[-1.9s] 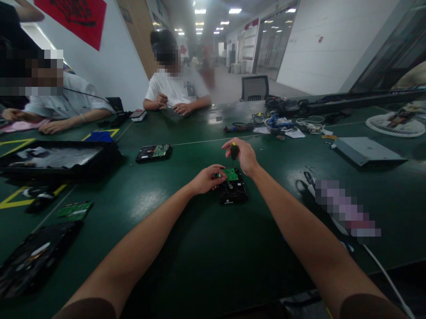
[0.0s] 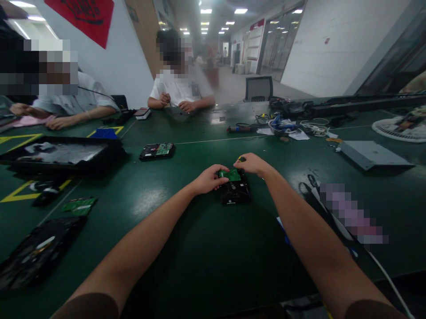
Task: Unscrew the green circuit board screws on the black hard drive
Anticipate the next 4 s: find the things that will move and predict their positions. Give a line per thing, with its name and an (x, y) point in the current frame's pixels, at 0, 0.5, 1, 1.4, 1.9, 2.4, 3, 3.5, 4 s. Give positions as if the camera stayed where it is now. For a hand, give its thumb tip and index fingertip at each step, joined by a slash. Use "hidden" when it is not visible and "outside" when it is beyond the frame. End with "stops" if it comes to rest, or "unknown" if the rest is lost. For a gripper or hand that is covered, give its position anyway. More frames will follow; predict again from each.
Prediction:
yellow and black screwdriver: (241, 160) (249, 158) (247, 159) (248, 159) (252, 158) (258, 156) (257, 157) hidden hidden
left hand: (228, 180)/(230, 171) (227, 173)/(226, 168) (219, 165)/(218, 165) (219, 166)/(218, 166) (216, 162)/(217, 167) (216, 159)/(211, 178) (216, 164)/(211, 179) (214, 169)/(210, 180) (214, 162)/(215, 172)
right hand: (235, 164)/(237, 166) (250, 160)/(249, 158) (244, 161)/(244, 160) (246, 160)/(246, 160) (250, 160)/(251, 158) (256, 156)/(257, 156) (256, 158)/(258, 156) (258, 159)/(258, 161) (256, 159)/(257, 161)

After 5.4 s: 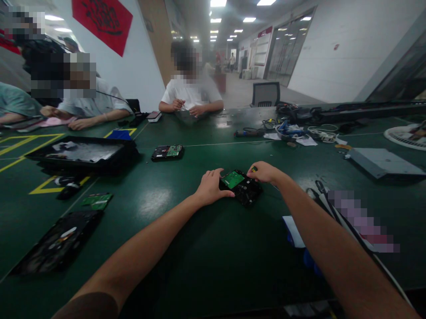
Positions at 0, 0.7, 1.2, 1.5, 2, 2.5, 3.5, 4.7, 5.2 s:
black hard drive with green circuit board: (241, 187) (241, 185) (238, 183) (238, 183) (240, 182) (237, 180) stops
yellow and black screwdriver: (255, 169) (253, 166) (252, 164) (251, 169) (254, 171) (256, 173) (261, 167) (254, 164) (245, 174)
left hand: (235, 194)/(225, 169) (236, 196)/(227, 162) (235, 196)/(230, 165) (233, 194)/(230, 165) (239, 194)/(228, 168) (234, 192)/(225, 173) (233, 200)/(225, 179) (234, 195)/(231, 173) (235, 197)/(235, 176)
right hand: (248, 175)/(249, 177) (247, 174)/(246, 173) (245, 166)/(246, 166) (244, 174)/(244, 175) (248, 176)/(248, 175) (254, 174)/(256, 172) (249, 168)/(251, 166) (244, 170)/(244, 169) (241, 177)/(240, 177)

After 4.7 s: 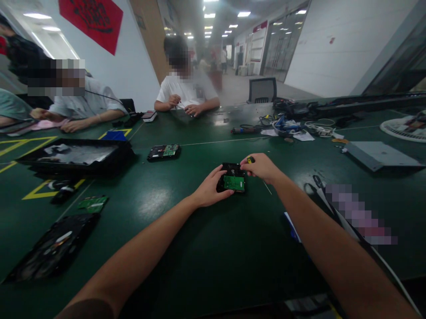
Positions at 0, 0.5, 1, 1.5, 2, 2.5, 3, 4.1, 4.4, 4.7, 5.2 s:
yellow and black screwdriver: (251, 161) (243, 171) (242, 171) (243, 171) (242, 171) (243, 170) (243, 170) (266, 153) (263, 156) (259, 157) (253, 158)
right hand: (242, 168)/(241, 166) (238, 174)/(238, 174) (237, 176)/(237, 176) (237, 177)/(237, 176) (236, 178)/(235, 177) (236, 175)/(236, 175) (236, 175)/(236, 175) (260, 157)/(272, 142) (256, 158)/(272, 143) (251, 161)/(265, 144) (247, 165)/(259, 146)

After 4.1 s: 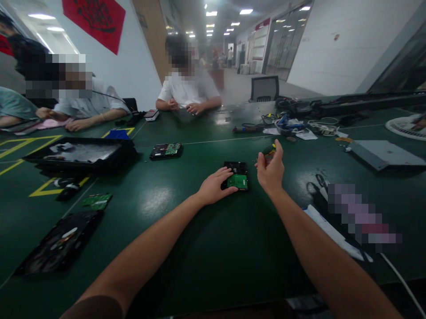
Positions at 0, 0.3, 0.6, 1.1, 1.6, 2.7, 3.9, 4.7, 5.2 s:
yellow and black screwdriver: (269, 152) (265, 154) (262, 155) (255, 156) (254, 157) stops
right hand: (262, 155)/(275, 140) (258, 156)/(275, 141) (254, 160)/(268, 142) (249, 163)/(261, 144) (248, 163)/(259, 145) stops

